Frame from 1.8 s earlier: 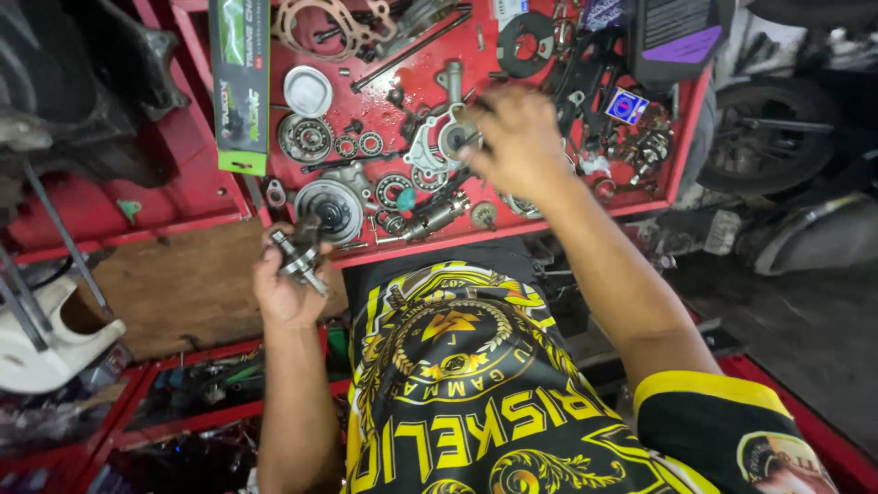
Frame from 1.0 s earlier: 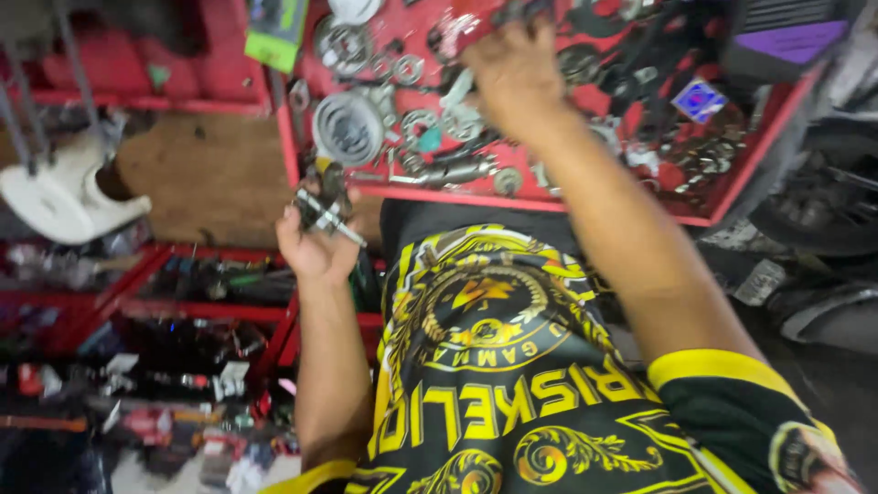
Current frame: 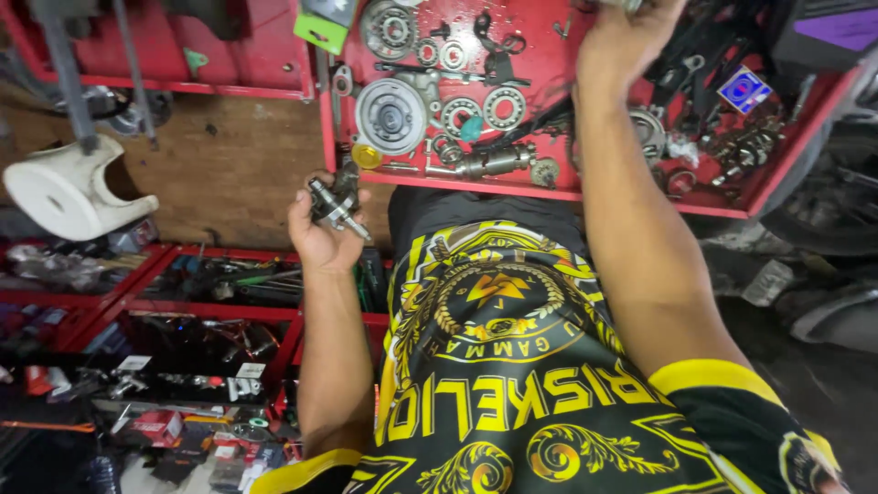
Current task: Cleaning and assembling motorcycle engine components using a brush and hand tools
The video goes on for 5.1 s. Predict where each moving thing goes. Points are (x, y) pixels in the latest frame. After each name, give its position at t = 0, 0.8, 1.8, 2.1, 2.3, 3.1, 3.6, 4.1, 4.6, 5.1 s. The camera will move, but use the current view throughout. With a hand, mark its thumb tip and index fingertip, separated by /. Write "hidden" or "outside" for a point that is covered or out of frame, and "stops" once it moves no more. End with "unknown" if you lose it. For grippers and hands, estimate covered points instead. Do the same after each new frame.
short steel shaft with shift forks: (338, 204) (302, 224) (315, 215) (321, 217) (322, 224) (333, 207) (357, 189) (404, 186) (424, 192) (451, 199)
small round ribbed aluminium cover: (391, 117) (391, 117) (458, 64) (456, 43) (417, 40) (379, 129) stops
long steel rod: hidden hidden hidden hidden hidden hidden (656, 192) (656, 192) (680, 188) (710, 184)
left hand: (304, 194)/(327, 181) (270, 219)/(289, 198) (277, 202)/(308, 184) (282, 202)/(314, 184) (286, 208)/(319, 194) (304, 195)/(323, 187) (328, 169)/(353, 167) (390, 160)/(400, 167) (411, 166)/(422, 174) (440, 174)/(446, 179)

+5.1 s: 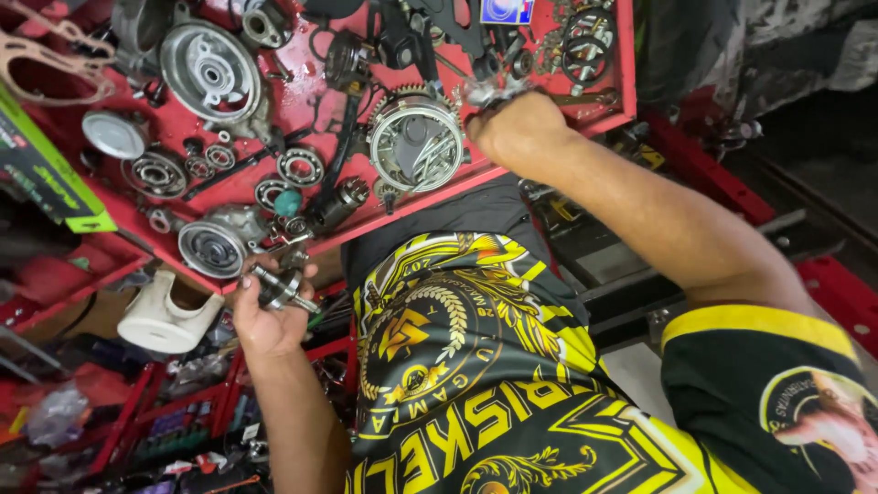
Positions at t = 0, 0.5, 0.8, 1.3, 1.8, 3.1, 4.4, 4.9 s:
short steel shaft with shift forks: (283, 285) (312, 271) (333, 245) (280, 265) (216, 295) (149, 307) (214, 329) (240, 348)
long steel rod: (510, 138) (516, 134) (404, 210) (270, 301) (240, 324) (175, 333) (213, 345) (255, 360)
left hand: (249, 278)/(270, 269) (275, 268)/(299, 245) (264, 266)/(316, 223) (227, 282)/(245, 247) (182, 325)/(184, 291) (115, 341)/(112, 307) (197, 328)/(201, 314) (214, 356)/(220, 334)
right hand: (502, 131)/(497, 135) (519, 138)/(529, 124) (357, 322)/(359, 328) (404, 223)/(397, 216) (458, 183)/(478, 134) (296, 263)/(308, 249) (332, 180)/(332, 172) (339, 143)/(350, 119)

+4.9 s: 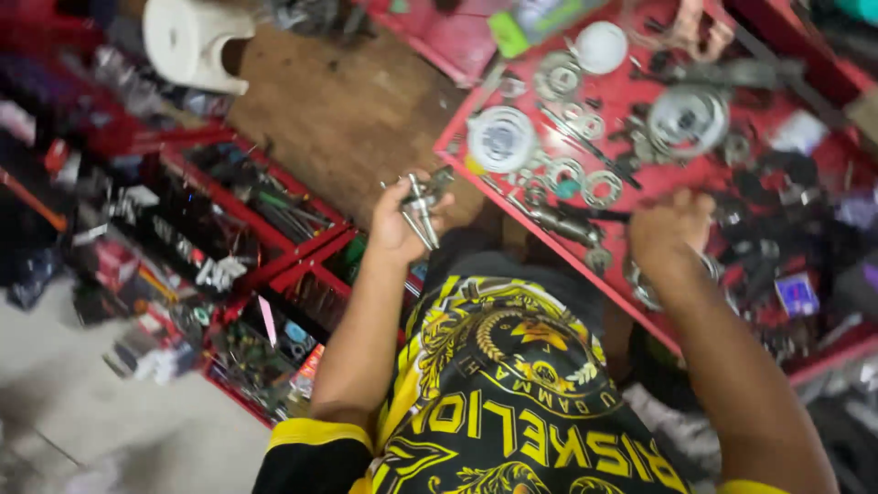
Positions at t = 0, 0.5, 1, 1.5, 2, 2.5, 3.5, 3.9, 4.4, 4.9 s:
short steel shaft with shift forks: (423, 203) (329, 185) (337, 186) (284, 200) (93, 152) outside outside outside outside outside
long steel rod: (409, 220) (168, 206) (168, 223) (115, 266) outside outside outside outside outside outside
left hand: (408, 183)/(425, 179) (306, 168)/(330, 166) (301, 163)/(341, 161) (262, 192)/(279, 170) (80, 151)/(84, 130) outside outside outside outside outside
right hand: (648, 227)/(653, 224) (623, 232)/(646, 227) (418, 232)/(422, 229) (272, 241)/(264, 230) (347, 131)/(370, 120) (271, 16)/(289, 16) outside outside outside outside

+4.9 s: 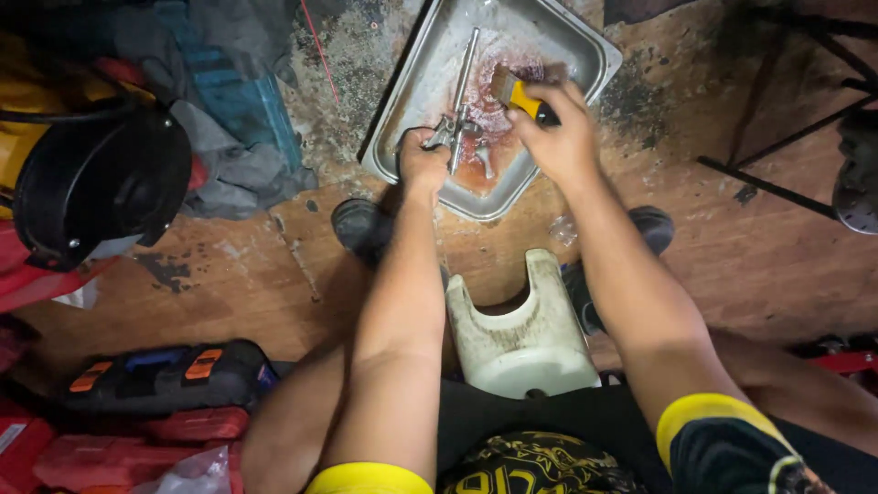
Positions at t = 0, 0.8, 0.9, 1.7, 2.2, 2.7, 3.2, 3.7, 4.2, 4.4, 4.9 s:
short steel shaft with shift forks: (453, 133) (465, 128) (468, 131) (466, 116) (443, 103) (448, 114) (449, 120) (449, 119) (460, 117) (464, 123) (467, 143)
yellow and black handled brush: (523, 97) (526, 109) (515, 118) (553, 96) (485, 155) (505, 142) (533, 107) (519, 119) (477, 150) (535, 97) (502, 131)
left hand: (445, 150)/(435, 134) (448, 133)/(441, 109) (467, 142)/(457, 119) (479, 129)/(463, 110) (426, 81)/(451, 97) (441, 84)/(447, 87) (431, 86)/(441, 88) (421, 83)/(443, 84) (436, 85)/(469, 111) (434, 86)/(471, 122) (448, 89)/(475, 116)
right hand: (516, 113)/(526, 91) (517, 114)/(522, 107) (503, 130)/(503, 115) (531, 102)/(532, 87) (475, 155)/(469, 136) (498, 140)/(495, 127) (520, 118)/(519, 105) (507, 127)/(506, 110) (475, 148)/(472, 132) (516, 111)/(516, 100) (487, 137)/(483, 116)

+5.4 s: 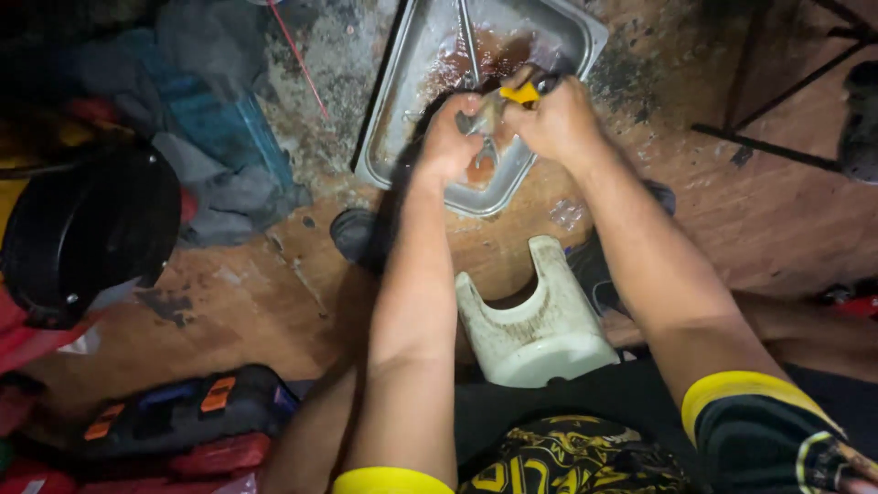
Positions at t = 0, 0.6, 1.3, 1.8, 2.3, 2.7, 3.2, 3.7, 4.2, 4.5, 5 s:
short steel shaft with shift forks: (477, 121) (480, 114) (452, 112) (457, 128) (444, 138) (442, 137) (452, 143) (447, 138) (460, 139) (470, 128) (473, 124)
yellow and black handled brush: (519, 93) (512, 96) (491, 118) (484, 104) (494, 129) (524, 87) (514, 88) (497, 119) (505, 95) (512, 100) (511, 100)
left hand: (481, 135)/(482, 102) (489, 126)/(477, 70) (437, 87)/(450, 95) (426, 82)/(451, 89) (425, 84)/(448, 99) (427, 77)/(449, 107) (411, 89)/(458, 101) (421, 101)/(461, 97) (490, 140)/(491, 125) (491, 138)/(485, 109) (483, 145)/(476, 97)
right hand: (506, 109)/(500, 91) (500, 111)/(491, 93) (476, 114)/(471, 98) (472, 117)/(468, 105) (481, 128)/(480, 110) (503, 102)/(504, 87) (488, 100)/(486, 80) (482, 126)/(478, 105) (492, 110)/(483, 90) (499, 118)/(491, 97) (502, 120)/(493, 94)

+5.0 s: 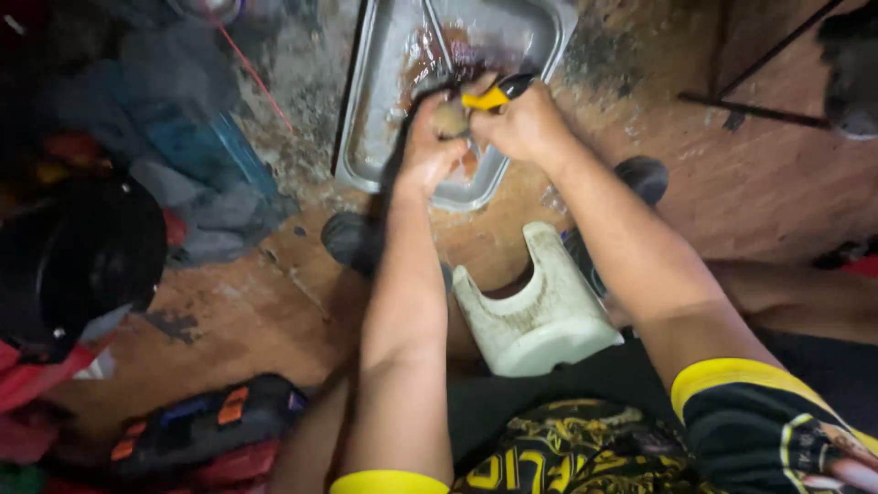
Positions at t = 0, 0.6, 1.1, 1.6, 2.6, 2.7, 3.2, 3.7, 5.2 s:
short steel shaft with shift forks: (454, 126) (454, 122) (436, 147) (440, 130) (428, 139) (437, 143) (434, 147) (439, 146) (247, 227)
yellow and black handled brush: (486, 99) (497, 103) (484, 100) (487, 123) (478, 130) (465, 125) (488, 104) (533, 145) (506, 219)
left hand: (466, 146)/(454, 98) (461, 145)/(457, 92) (421, 99)/(448, 115) (423, 98)/(449, 107) (394, 89)/(427, 99) (410, 91)/(442, 109) (451, 115)/(448, 122) (482, 134)/(466, 123) (110, 124)/(171, 154)
right hand: (478, 120)/(466, 95) (481, 115)/(475, 96) (464, 111)/(459, 94) (473, 134)/(464, 116) (461, 132)/(467, 118) (455, 138)/(458, 125) (468, 112)/(464, 96) (498, 147)/(502, 120) unknown

